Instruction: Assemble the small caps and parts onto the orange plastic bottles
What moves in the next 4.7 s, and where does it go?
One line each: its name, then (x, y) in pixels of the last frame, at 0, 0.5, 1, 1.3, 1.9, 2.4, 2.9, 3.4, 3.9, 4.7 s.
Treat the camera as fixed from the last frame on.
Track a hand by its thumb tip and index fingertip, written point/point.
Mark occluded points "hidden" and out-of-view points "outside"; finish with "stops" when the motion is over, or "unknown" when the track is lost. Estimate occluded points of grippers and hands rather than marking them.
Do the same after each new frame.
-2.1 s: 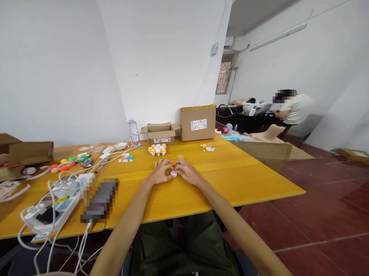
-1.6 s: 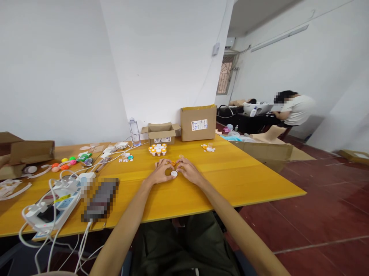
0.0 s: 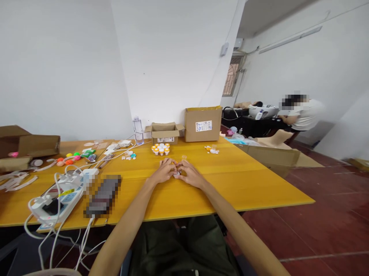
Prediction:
round white plastic cap: (176, 176) (177, 175) (177, 175) (177, 175) (177, 175) (176, 172) (180, 165) (180, 166) (179, 168) (180, 165)
left hand: (176, 173)/(177, 176) (174, 173)/(177, 177) (174, 174)/(177, 177) (174, 173)/(177, 177) (173, 173)/(176, 175) (174, 166)/(176, 169) (176, 167)/(179, 168) (175, 168)/(181, 169) (176, 171)/(178, 173) (173, 169)/(175, 171)
right hand: (174, 177)/(175, 175) (174, 177)/(174, 175) (173, 177)/(174, 175) (174, 177)/(174, 175) (174, 177)/(174, 175) (174, 174)/(174, 172) (178, 167)/(179, 165) (177, 168)/(177, 167) (177, 170)/(177, 168) (179, 166)/(179, 164)

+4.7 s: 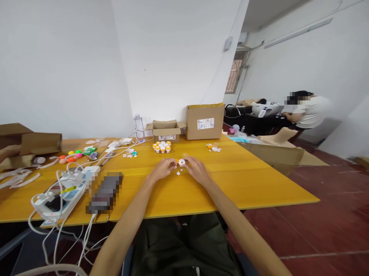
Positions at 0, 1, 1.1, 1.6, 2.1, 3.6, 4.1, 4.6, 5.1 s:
left hand: (174, 167)/(176, 169) (178, 162)/(178, 164) (179, 163)/(179, 163) (180, 167)/(181, 163) (180, 163)/(181, 166) (180, 165)/(175, 166) (177, 159)/(174, 162) (179, 162)/(173, 164) (182, 172)/(177, 169)
right hand: (181, 164)/(180, 162) (179, 166)/(178, 164) (178, 166)/(178, 164) (178, 167)/(178, 165) (180, 164)/(179, 166) (180, 168)/(178, 170) (177, 173)/(176, 175) (179, 167)/(177, 169) (182, 164)/(181, 167)

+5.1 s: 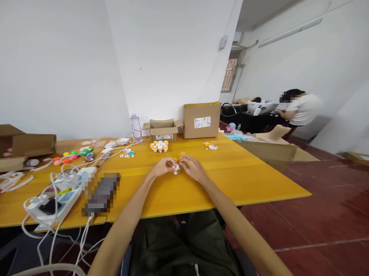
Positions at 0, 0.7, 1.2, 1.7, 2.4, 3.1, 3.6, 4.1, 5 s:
round white plastic cap: (176, 166) (175, 172) (176, 172) (176, 173) (175, 174) (174, 174) (174, 173) stops
left hand: (180, 171)/(174, 168) (176, 176)/(176, 172) (176, 176)/(177, 172) (176, 177)/(177, 174) (174, 173)/(174, 175) (174, 176)/(175, 171) (174, 178)/(175, 170) (174, 176)/(174, 173) (174, 173)/(174, 171)
right hand: (179, 163)/(178, 166) (180, 165)/(179, 167) (180, 165)/(179, 167) (181, 165)/(179, 167) (180, 168)/(178, 170) (179, 168)/(176, 171) stops

